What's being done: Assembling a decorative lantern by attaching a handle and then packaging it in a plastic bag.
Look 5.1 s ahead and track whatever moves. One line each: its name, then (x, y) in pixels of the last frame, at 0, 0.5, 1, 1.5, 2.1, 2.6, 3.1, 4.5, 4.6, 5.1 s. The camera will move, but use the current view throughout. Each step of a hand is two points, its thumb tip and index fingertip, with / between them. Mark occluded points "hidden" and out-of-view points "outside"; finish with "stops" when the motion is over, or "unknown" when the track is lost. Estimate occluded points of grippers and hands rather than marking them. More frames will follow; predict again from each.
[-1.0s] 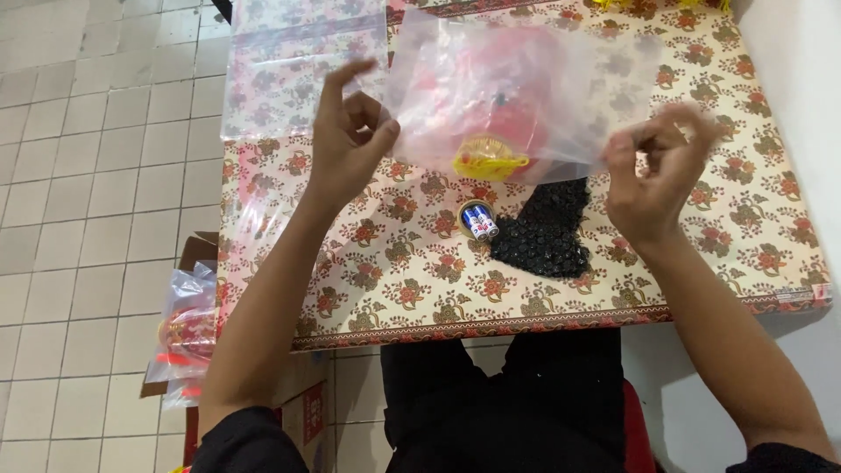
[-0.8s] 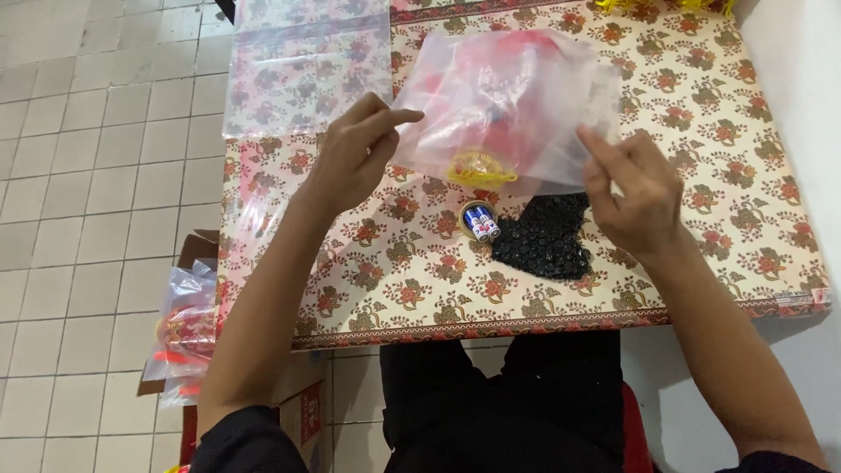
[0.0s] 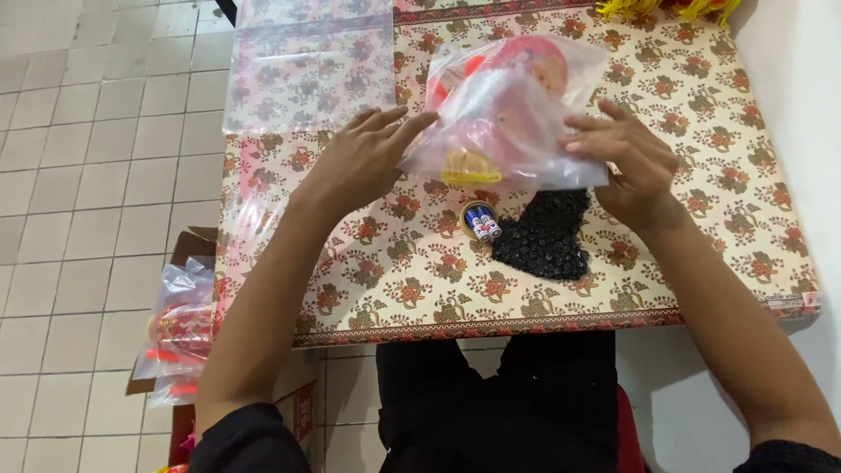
red lantern in a clear plastic bag: (507, 110) (455, 97) (440, 81) (456, 111) (459, 130) (459, 136) (456, 122) (46, 468) outside (210, 277)
left hand: (412, 163)/(436, 117) (448, 166)/(405, 82) (354, 82)/(364, 80) (347, 88)/(349, 74) (352, 105)/(369, 100) (372, 157)/(388, 110) (376, 174)/(374, 153) outside outside (169, 294)/(132, 276)
right hand: (560, 160)/(572, 152) (423, 98)/(432, 86) unknown

